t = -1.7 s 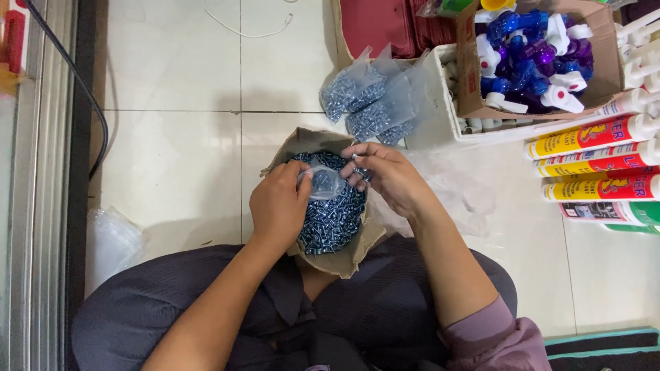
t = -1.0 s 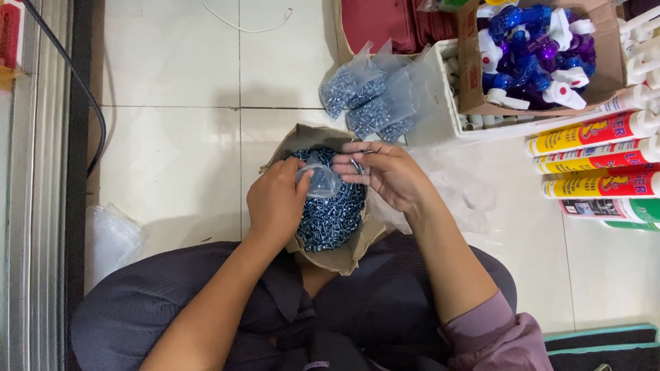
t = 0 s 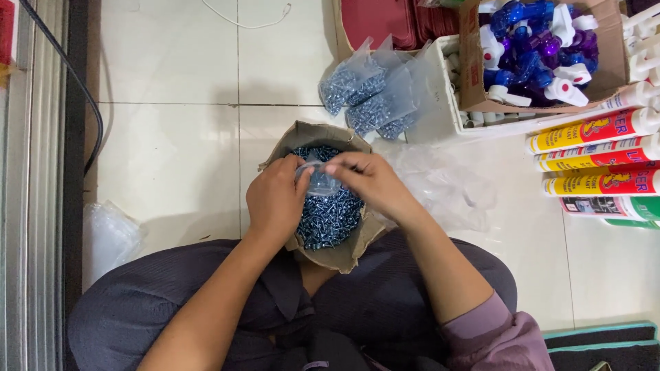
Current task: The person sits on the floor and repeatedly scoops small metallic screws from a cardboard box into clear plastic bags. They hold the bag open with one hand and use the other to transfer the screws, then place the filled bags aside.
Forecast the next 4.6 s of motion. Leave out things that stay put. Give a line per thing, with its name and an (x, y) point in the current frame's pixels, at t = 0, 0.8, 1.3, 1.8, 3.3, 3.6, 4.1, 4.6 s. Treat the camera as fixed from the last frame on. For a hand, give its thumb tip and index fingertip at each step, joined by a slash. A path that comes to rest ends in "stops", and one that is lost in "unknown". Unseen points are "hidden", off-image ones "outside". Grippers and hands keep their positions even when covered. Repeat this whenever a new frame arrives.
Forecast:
left hand: (309, 169)/(303, 170) (307, 165)/(301, 165) (305, 164)/(303, 164) (303, 162)/(301, 164) (310, 184)/(303, 163) (302, 179)/(303, 162) (300, 171)/(303, 166) (295, 165)/(296, 159)
right hand: (326, 169)/(321, 167) (350, 155)/(339, 139) (328, 168)/(311, 151) (329, 233)/(325, 221) (328, 221)/(326, 218) (325, 220)/(326, 219) (326, 223)/(324, 220) (323, 228)/(324, 230)

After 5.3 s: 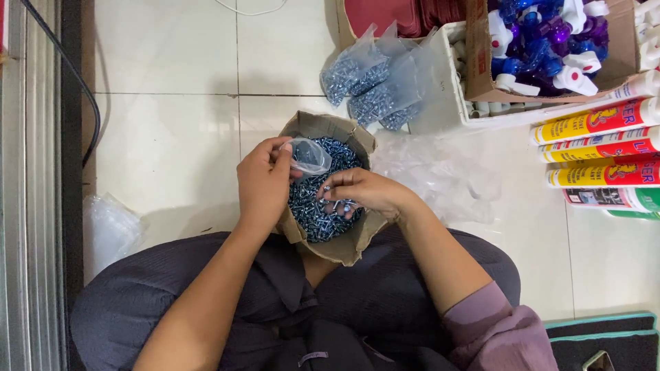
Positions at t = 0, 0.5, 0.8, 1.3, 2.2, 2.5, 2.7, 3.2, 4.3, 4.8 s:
small clear plastic bag: (309, 157) (319, 164) (321, 169) (316, 166) (319, 171) (318, 164) stops
handful of metal screws: (340, 205) (350, 185) (356, 166) (349, 188) (349, 165) (354, 165) (347, 180) (351, 164) hidden hidden
left hand: (286, 147)/(290, 142) (299, 152)/(302, 147) (304, 155)/(305, 151) (308, 169)/(302, 148) (308, 173)/(311, 151) (308, 168)/(302, 146) stops
right hand: (324, 195)/(319, 197) (333, 195)/(339, 192) (335, 167)/(338, 170) (337, 187)/(334, 189) (321, 172)/(319, 161) (353, 155)/(337, 143) (343, 174)/(326, 166) (329, 163)/(325, 157) (325, 188)/(324, 196) (332, 160)/(318, 153)

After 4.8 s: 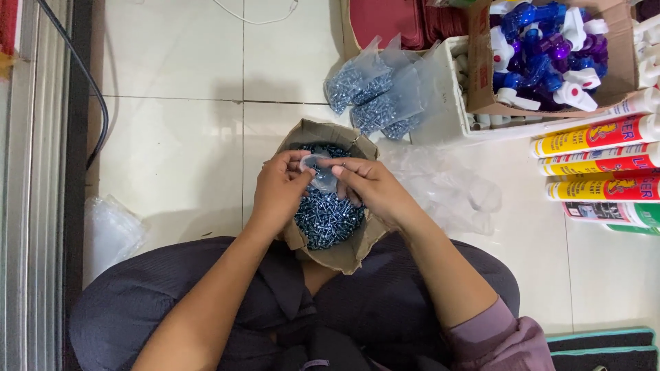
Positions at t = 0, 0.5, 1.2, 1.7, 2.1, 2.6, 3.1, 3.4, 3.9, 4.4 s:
handful of metal screws: hidden hidden hidden hidden hidden hidden hidden hidden (321, 221) (335, 219)
right hand: (336, 168)/(322, 161) (349, 163)/(339, 147) (339, 165)/(327, 134) (333, 172)/(324, 132) (323, 234)/(312, 219) (313, 224)/(312, 218) (314, 242)/(312, 217) (312, 246)/(314, 229) (314, 237)/(311, 223) (322, 234)/(315, 227)

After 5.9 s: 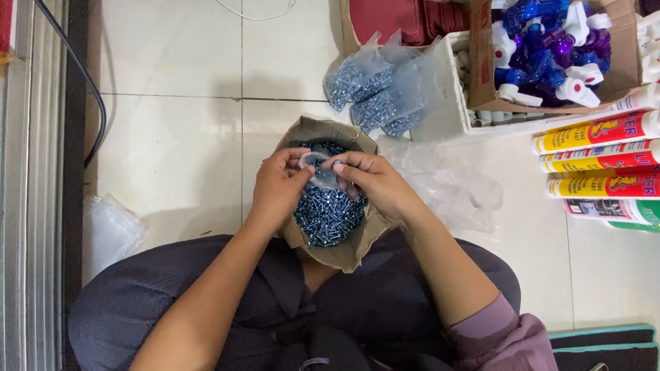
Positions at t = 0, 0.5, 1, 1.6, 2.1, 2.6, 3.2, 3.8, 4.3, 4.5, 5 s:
handful of metal screws: hidden (353, 163) (361, 155) (359, 162) (368, 155) hidden hidden hidden hidden hidden hidden
right hand: (338, 166)/(327, 165) (334, 168)/(327, 150) (365, 163)/(346, 138) (334, 165)/(335, 158) (370, 159)/(349, 146) (355, 162)/(331, 135) (324, 227)/(317, 222) (329, 235)/(333, 235) (327, 220)/(314, 218) (325, 228)/(314, 221) (323, 226)/(315, 221)

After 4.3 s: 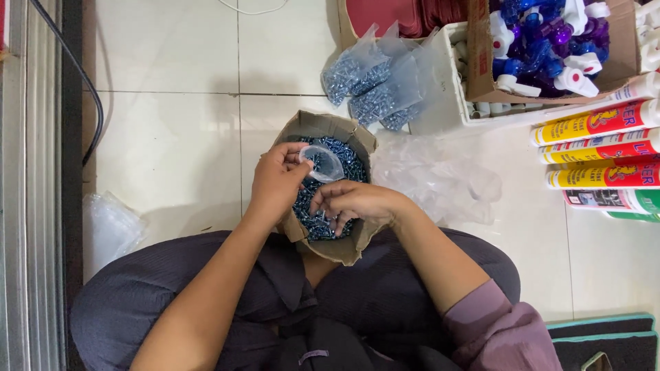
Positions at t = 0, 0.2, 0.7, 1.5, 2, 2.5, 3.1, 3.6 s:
handful of metal screws: (330, 212) (330, 209) (334, 208) (334, 202) (334, 198) (356, 168) (360, 160) (363, 153)
right hand: (325, 214)/(313, 212) (324, 221)/(313, 215) (321, 219)/(314, 215) (336, 169)/(325, 163) (326, 204)/(311, 203) (355, 153)/(334, 141) (335, 160)/(321, 138) (366, 167)/(348, 129)

